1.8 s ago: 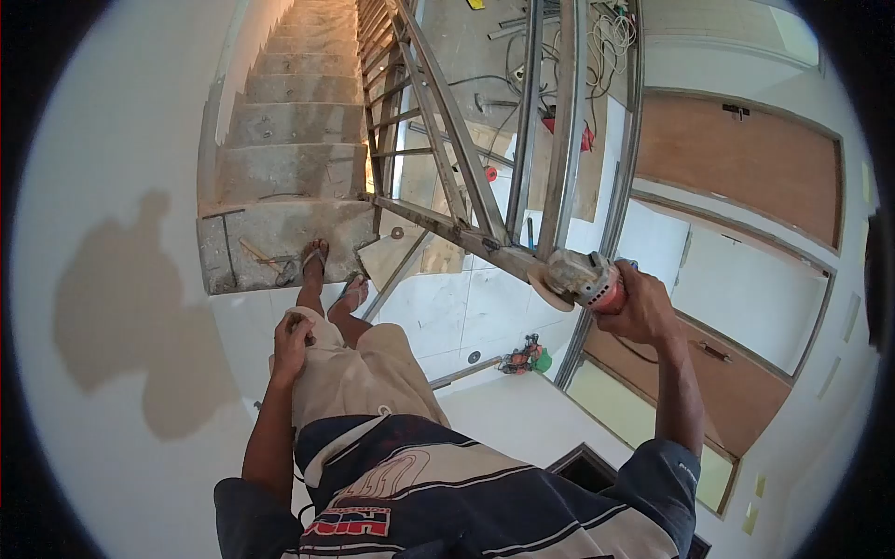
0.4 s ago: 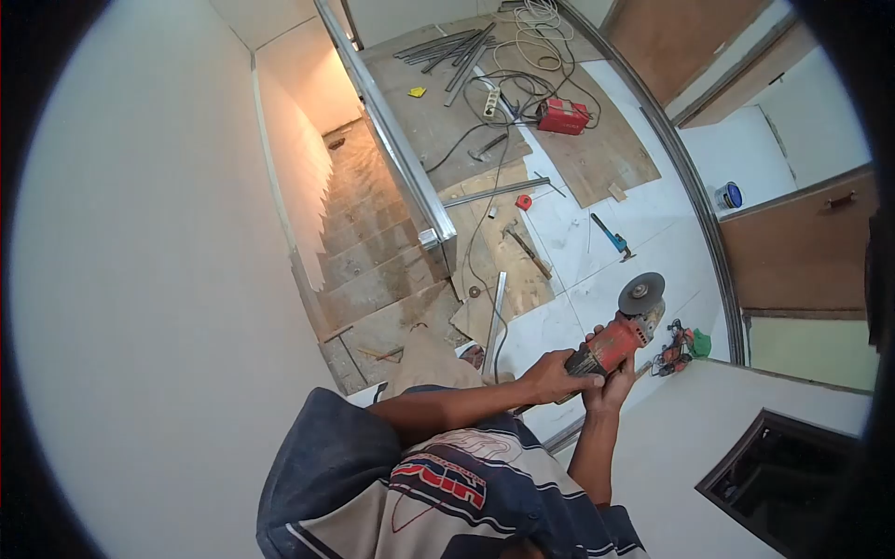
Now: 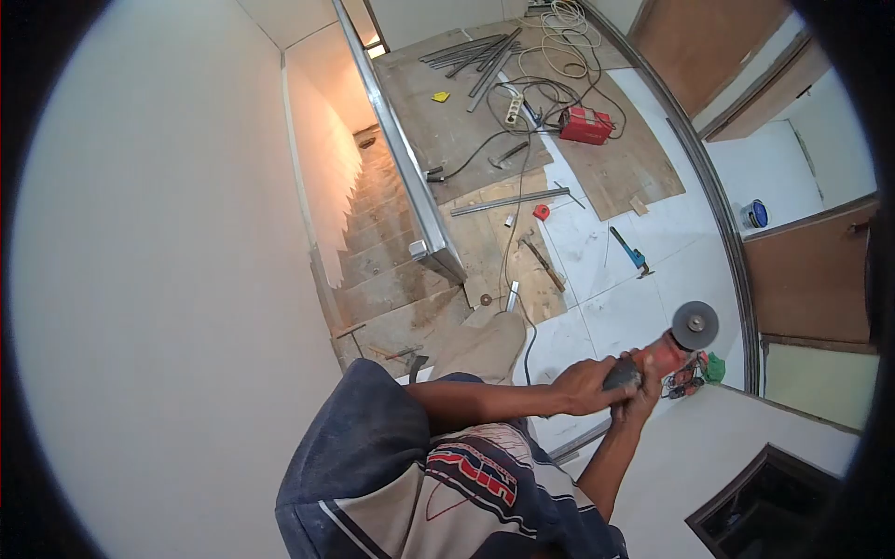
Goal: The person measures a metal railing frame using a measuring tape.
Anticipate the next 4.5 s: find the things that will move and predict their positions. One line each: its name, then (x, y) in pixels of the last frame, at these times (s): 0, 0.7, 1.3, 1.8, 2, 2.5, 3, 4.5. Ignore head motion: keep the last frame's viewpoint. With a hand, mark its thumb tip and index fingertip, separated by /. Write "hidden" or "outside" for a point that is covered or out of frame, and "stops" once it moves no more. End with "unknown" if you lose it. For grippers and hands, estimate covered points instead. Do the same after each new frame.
red angle grinder with disc: (657, 359) (825, 355) (805, 207) (753, 103) (712, 60) (653, 82) (717, 197) (761, 244)
left hand: (627, 395)/(612, 370) (567, 204)/(560, 203) (716, 160)/(709, 163) (638, 155)/(631, 155) (685, 85)/(670, 85) (682, 67)/(670, 72) (722, 172)/(718, 174) (761, 238)/(758, 233)
right hand: (652, 357)/(645, 352) (829, 350)/(826, 328) (811, 200)/(800, 191) (754, 97)/(745, 91) (716, 55)/(703, 49) (669, 64)/(657, 75) (689, 112)/(671, 111) (671, 79)/(663, 80)

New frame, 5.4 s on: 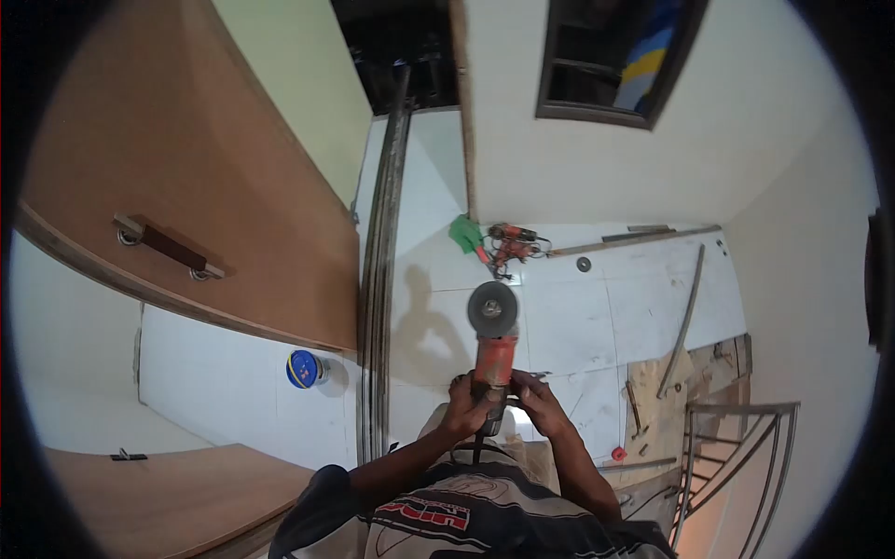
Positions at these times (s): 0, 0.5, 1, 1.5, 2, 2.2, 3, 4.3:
red angle grinder with disc: (494, 358) (472, 290) (501, 318) (494, 316) stops
left hand: (498, 391)/(495, 381) (460, 326)/(454, 306) (413, 354)/(407, 359) (440, 315)/(432, 319) (432, 319)/(427, 321) (394, 354)/(392, 357) (391, 293)/(386, 298) (561, 402)/(557, 392)
right hand: (521, 391)/(504, 375) (458, 301)/(472, 286) (498, 319)/(509, 316) (490, 317)/(498, 307) (491, 313)/(506, 309) (478, 323)/(490, 320) (483, 388)/(490, 398) (467, 517)/(458, 513)

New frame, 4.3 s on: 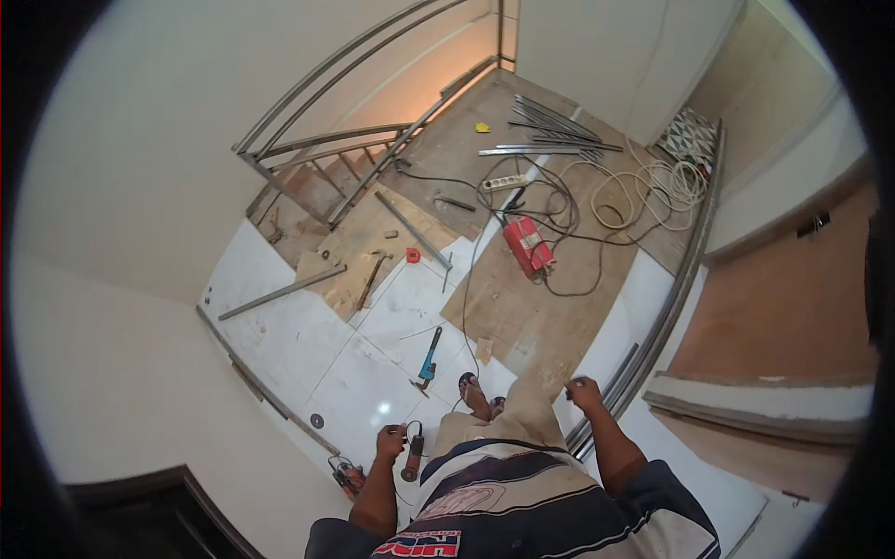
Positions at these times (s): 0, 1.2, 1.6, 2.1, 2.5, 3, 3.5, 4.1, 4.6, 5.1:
left hand: (405, 424)/(403, 428) (454, 358)/(442, 358) (391, 404)/(398, 413) (303, 318)/(309, 322) (305, 314)/(312, 320) (374, 241)/(368, 241) (418, 149)/(422, 128) (490, 497)/(490, 503) (373, 448)/(384, 450) (252, 363)/(258, 368)
right hand: (564, 383)/(568, 387) (621, 278)/(625, 284) (489, 242)/(491, 247) (343, 278)/(350, 282) (361, 258)/(371, 261) (484, 277)/(490, 280) (521, 287)/(528, 288) (487, 350)/(497, 344) (373, 291)/(384, 287) (285, 257)/(295, 256)

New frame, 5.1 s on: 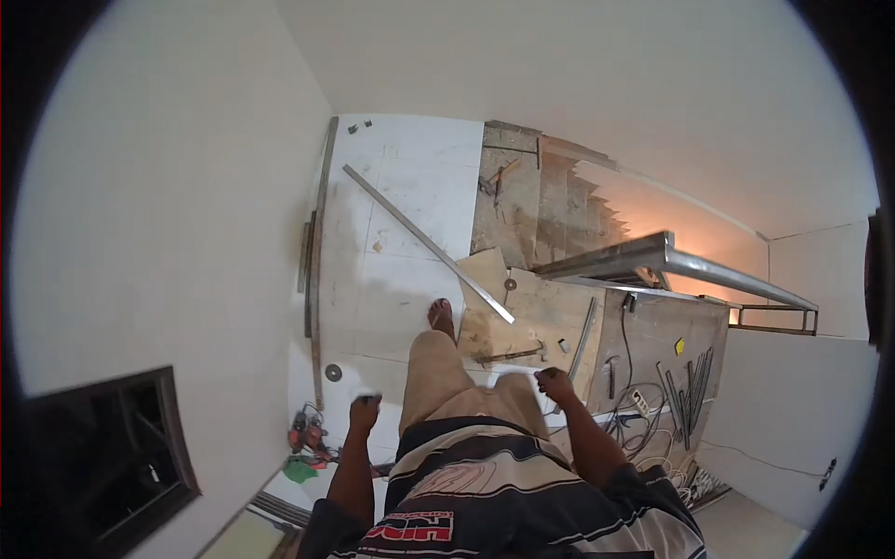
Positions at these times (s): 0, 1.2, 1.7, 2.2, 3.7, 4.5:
left hand: (379, 396)/(378, 400) (352, 300)/(354, 308) (427, 292)/(417, 302) (421, 439)/(431, 437) (554, 507)/(557, 495) (603, 486)/(604, 476)
right hand: (536, 373)/(540, 376) (535, 178)/(541, 183) (525, 126)/(533, 128) (364, 259)/(368, 252) outside/(403, 558) (592, 489)/(584, 488)

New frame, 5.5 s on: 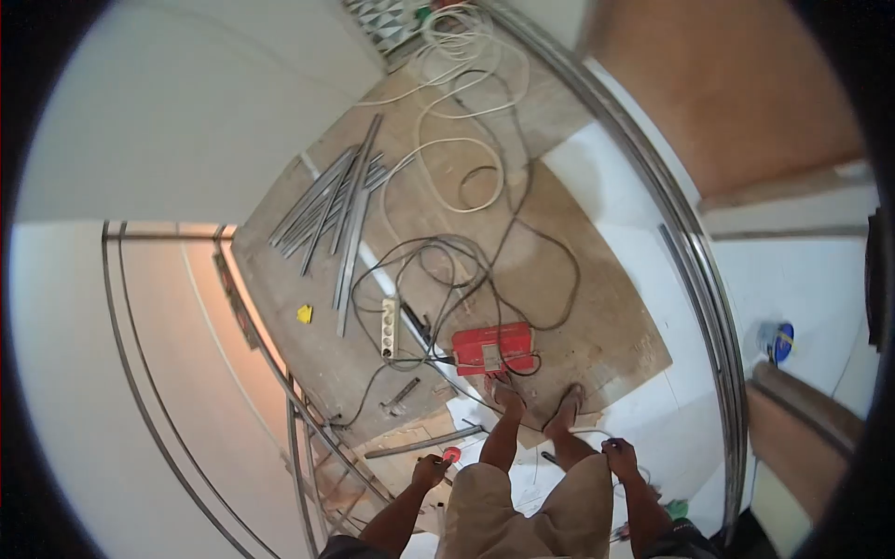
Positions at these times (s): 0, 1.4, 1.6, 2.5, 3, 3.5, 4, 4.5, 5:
long square steel tube: (719, 370) (719, 370) (699, 360) (666, 405) (680, 383) (690, 384) (684, 314) stops
rust-stained square steel tube: hidden (757, 418) (757, 418) (757, 418) (746, 410) (727, 420) (705, 422) (673, 366) (641, 348)
left hand: (452, 460)/(442, 461) (687, 322)/(697, 305) (688, 313)/(695, 297) (649, 346)/(651, 342) (665, 330)/(673, 323) (674, 351)/(687, 342) (638, 354)/(644, 343) (589, 291)/(600, 277) (573, 353)/(572, 333)
right hand: (605, 444)/(607, 446) (657, 440)/(645, 440) (628, 435)/(615, 436) (652, 417)/(643, 421) (717, 388)/(721, 388) (695, 400)/(699, 398) (648, 367)/(659, 359) (672, 395)/(682, 389) (659, 381)/(666, 376)

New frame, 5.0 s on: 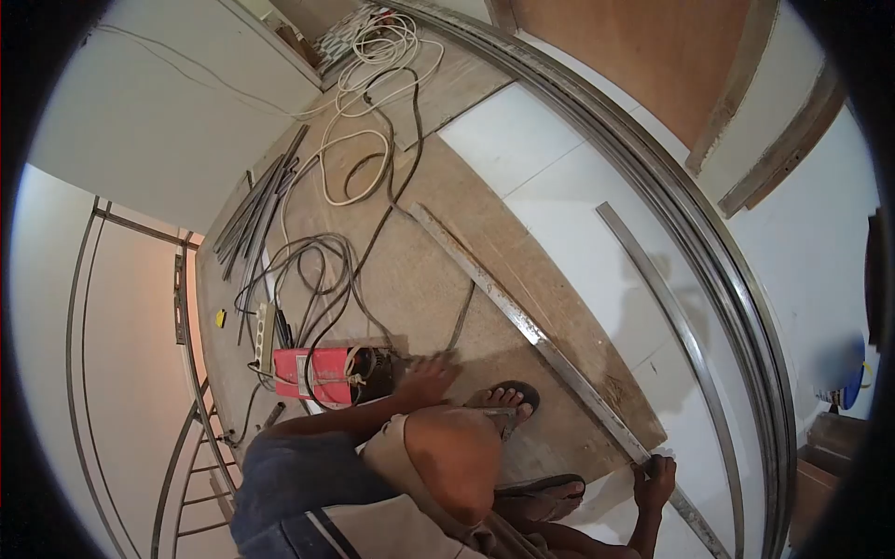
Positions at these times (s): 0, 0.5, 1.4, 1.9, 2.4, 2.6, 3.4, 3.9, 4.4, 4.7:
rust-stained square steel tube: (601, 408) (617, 401) (607, 382) (610, 389) (639, 436) (639, 438) (671, 491) stops
red welding machine: (324, 375) (321, 368) (307, 356) stops
black power cable: (464, 307) (464, 307) (436, 253) (365, 241) (389, 232) hidden hidden hidden hidden hidden
left hand: (453, 400)/(454, 366) (393, 397)/(391, 371) (424, 311)/(422, 282) (386, 248)/(367, 246) (394, 252)/(383, 246) (447, 331)/(441, 315) (518, 347)/(509, 329) (404, 482)/(378, 434) outside outside
right hand: (638, 470)/(653, 461) (653, 459)/(667, 446) (645, 452)/(657, 443) (639, 449)/(655, 436) (644, 449)/(666, 440) (638, 449)/(662, 443) (570, 558)/outside outside (320, 534)/(319, 518) (327, 527)/(310, 520)

